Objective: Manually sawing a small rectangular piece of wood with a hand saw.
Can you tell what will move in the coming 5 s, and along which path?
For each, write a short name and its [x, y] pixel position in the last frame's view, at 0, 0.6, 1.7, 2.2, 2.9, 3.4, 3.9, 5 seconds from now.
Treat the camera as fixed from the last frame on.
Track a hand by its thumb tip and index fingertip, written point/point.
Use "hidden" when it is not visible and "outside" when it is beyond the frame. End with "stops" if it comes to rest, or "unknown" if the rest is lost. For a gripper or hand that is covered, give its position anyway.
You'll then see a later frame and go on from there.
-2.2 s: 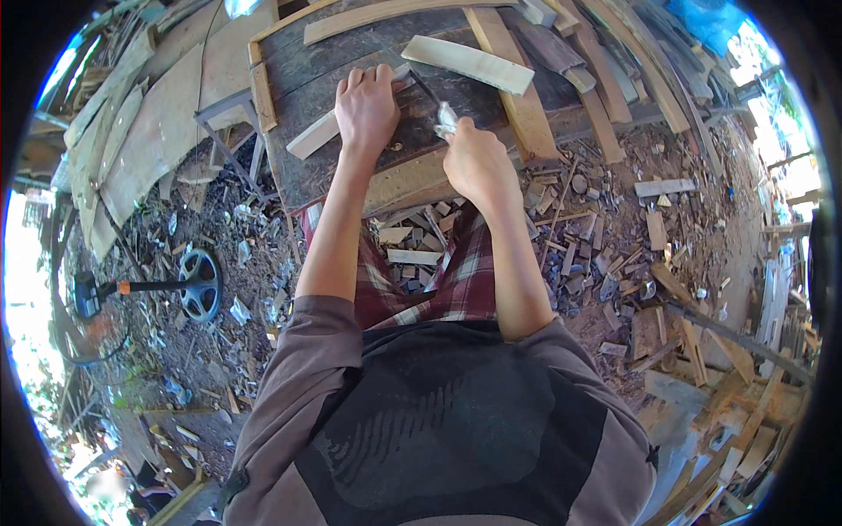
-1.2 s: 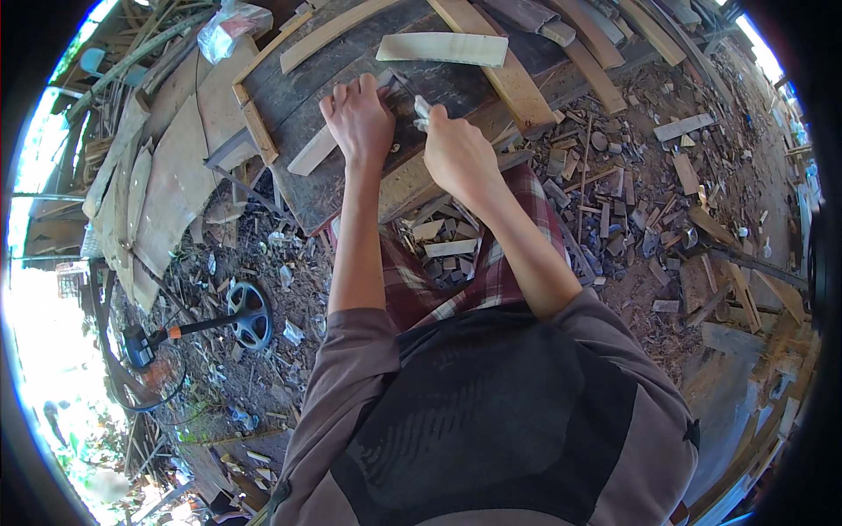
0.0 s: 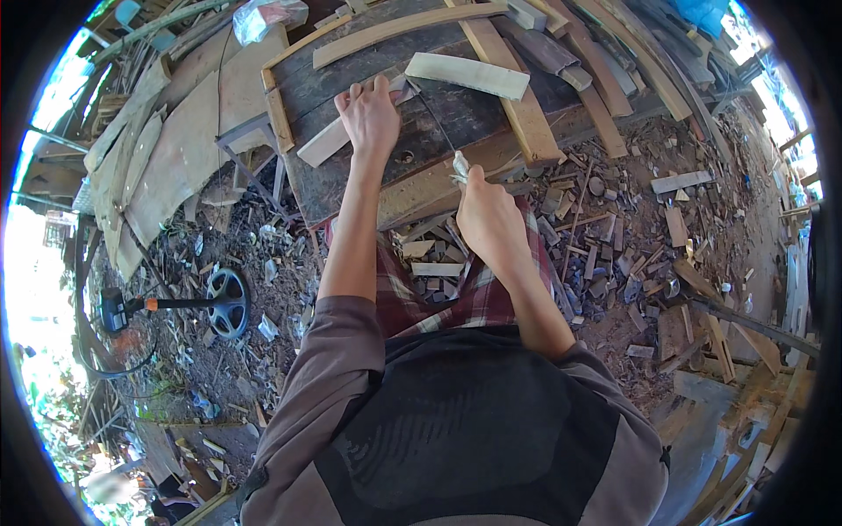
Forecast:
hand saw blade with cloth-wrapped handle: [443, 134] [444, 128] [427, 99] [436, 121] [444, 129] [435, 119] [425, 94] [432, 96]
left hand: [392, 92]/[383, 91] [395, 96]/[389, 93] [401, 90]/[393, 89] [391, 95]/[388, 89] [393, 95]/[390, 91] [391, 97]/[392, 91] [398, 96]/[397, 91] [399, 105]/[403, 99]
right hand: [474, 199]/[478, 192] [472, 178]/[485, 177] [457, 145]/[459, 136] [465, 173]/[469, 164] [470, 186]/[476, 175] [462, 176]/[468, 167] [446, 132]/[449, 126] [444, 126]/[449, 123]

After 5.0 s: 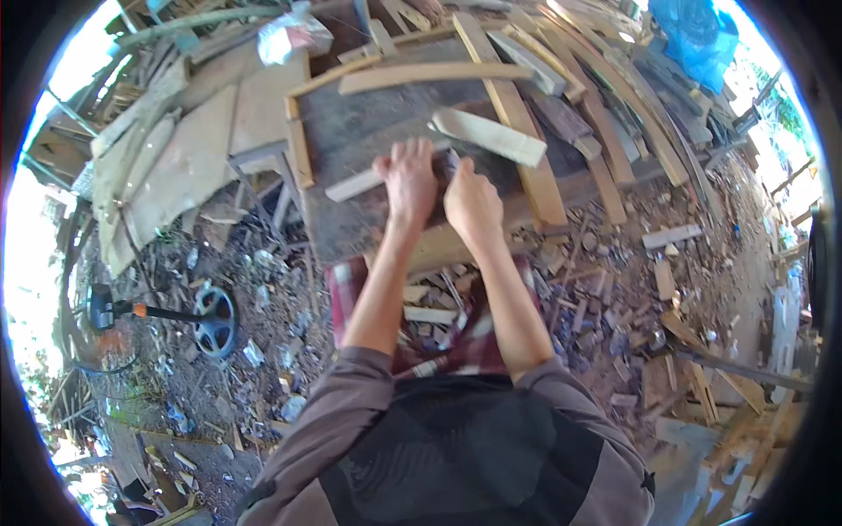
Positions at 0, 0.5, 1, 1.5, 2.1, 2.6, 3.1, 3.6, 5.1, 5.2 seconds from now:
hand saw blade with cloth-wrapped handle: [450, 154] [467, 196] [450, 154] [454, 164] [471, 204] [457, 168] [461, 178] [462, 180] [461, 177] [460, 166]
right hand: [459, 185]/[463, 182] [489, 252]/[494, 242] [462, 193]/[466, 188] [467, 211]/[472, 202] [485, 261]/[492, 252] [469, 210]/[472, 203] [478, 229]/[481, 218] [478, 231]/[482, 220] [481, 228]/[487, 222] [477, 211]/[482, 205]

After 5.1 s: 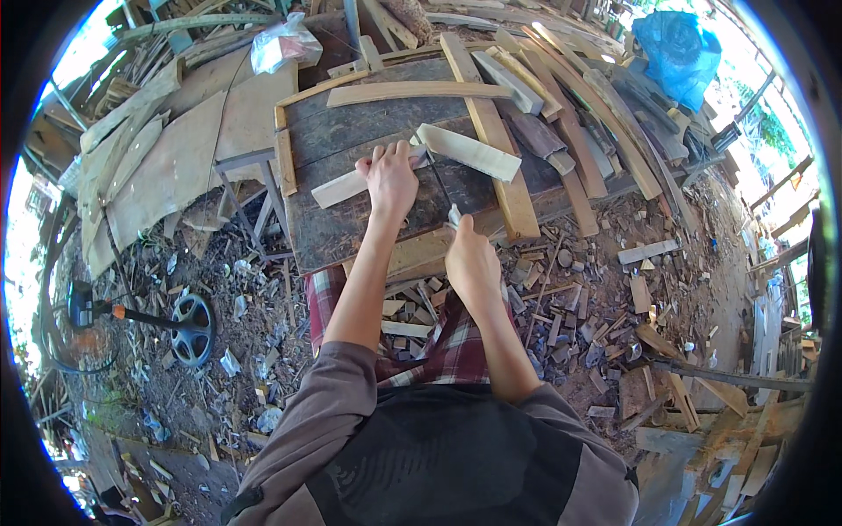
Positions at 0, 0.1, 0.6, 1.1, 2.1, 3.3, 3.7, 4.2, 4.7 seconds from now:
hand saw blade with cloth-wrapped handle: [443, 189] [443, 178] [436, 163] [448, 185] [442, 174] [446, 182] [439, 177] [457, 214] [443, 186]
right hand: [461, 238]/[467, 234] [458, 222]/[462, 216] [450, 200]/[453, 196] [465, 233]/[469, 225] [453, 208]/[457, 202] [459, 219]/[463, 215] [454, 214]/[457, 204] [479, 275]/[481, 265] [459, 232]/[463, 227]

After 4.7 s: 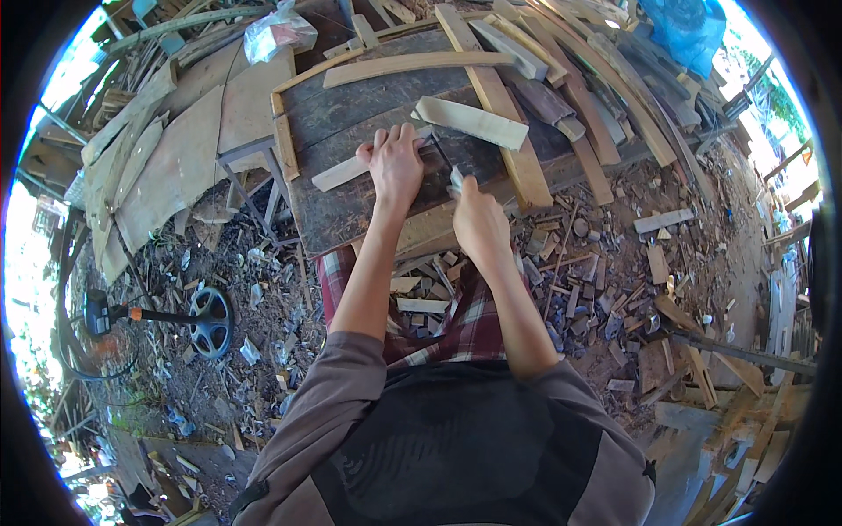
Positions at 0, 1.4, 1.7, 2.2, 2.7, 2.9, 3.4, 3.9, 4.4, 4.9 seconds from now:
hand saw blade with cloth-wrapped handle: [446, 159] [451, 170] [444, 180] [432, 185] [418, 189] [416, 187] [416, 176] [419, 178] [415, 171] [413, 169]
small pale rectangular wood piece with cut marks: [371, 158] [378, 178] [351, 188] [341, 188] [340, 190] [340, 192] [343, 181] stops
left hand: [414, 143]/[410, 140] [418, 172]/[409, 150] [389, 185]/[378, 154] [379, 184]/[361, 157] [384, 184]/[368, 156] [385, 184]/[367, 156] [386, 165]/[375, 148] stops
right hand: [466, 205]/[469, 199] [469, 228]/[482, 227] [468, 232]/[480, 230] [456, 236]/[466, 230] [443, 241]/[453, 234] [441, 241]/[452, 233] [441, 232]/[453, 233] [443, 233]/[455, 236] [437, 228]/[451, 232] [437, 228]/[449, 232]

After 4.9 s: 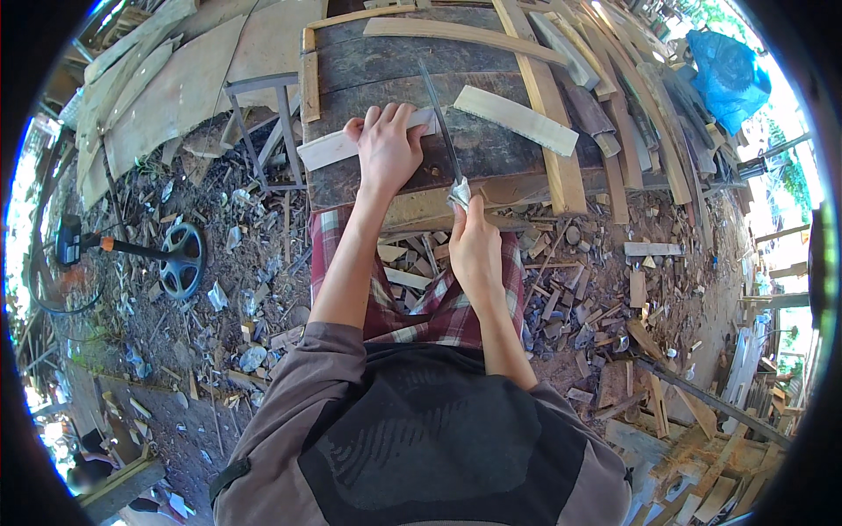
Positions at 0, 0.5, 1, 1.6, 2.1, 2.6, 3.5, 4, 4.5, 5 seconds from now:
hand saw blade with cloth-wrapped handle: [446, 141] [441, 128] [435, 121] [437, 120] [447, 127] [446, 118] [454, 168] [455, 141] [445, 122] [450, 147]
left hand: [415, 129]/[411, 114] [415, 128]/[415, 117] [408, 125]/[409, 118] [409, 132]/[415, 117] [419, 133]/[424, 124] [416, 127]/[424, 113] [426, 114]/[424, 107] stops
right hand: [457, 208]/[467, 214] [447, 165]/[458, 175] [446, 172]/[453, 164] [449, 176]/[455, 171] [452, 168]/[463, 171] [449, 173]/[458, 172] [465, 235]/[473, 227] [460, 192]/[468, 191] [450, 166]/[457, 162] [460, 194]/[466, 192]

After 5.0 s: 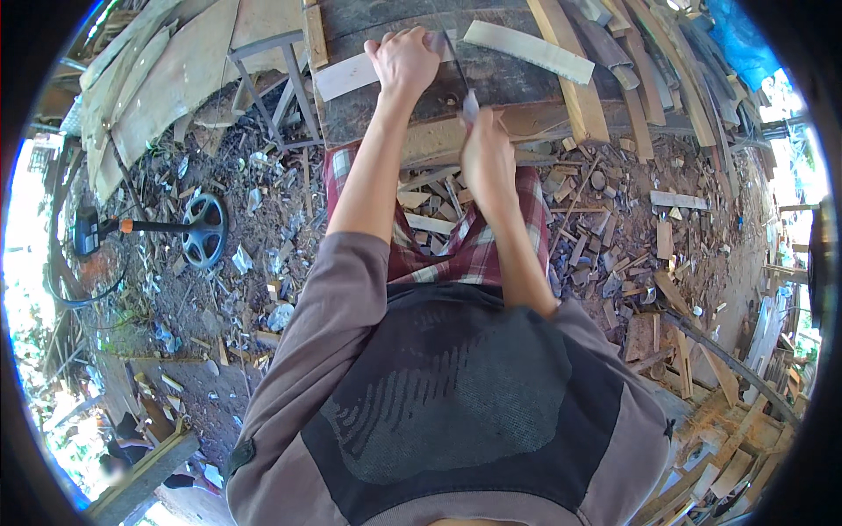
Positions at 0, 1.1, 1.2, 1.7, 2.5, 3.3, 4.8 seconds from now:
hand saw blade with cloth-wrapped handle: [463, 79] [456, 52] [455, 48] [455, 71] [471, 69] [521, 78] [457, 61]
right hand: [477, 124]/[483, 123] [469, 87]/[476, 87] [458, 79]/[466, 78] [471, 121]/[476, 118] [478, 109]/[490, 120] [517, 131]/[525, 142] [477, 121]/[476, 69]

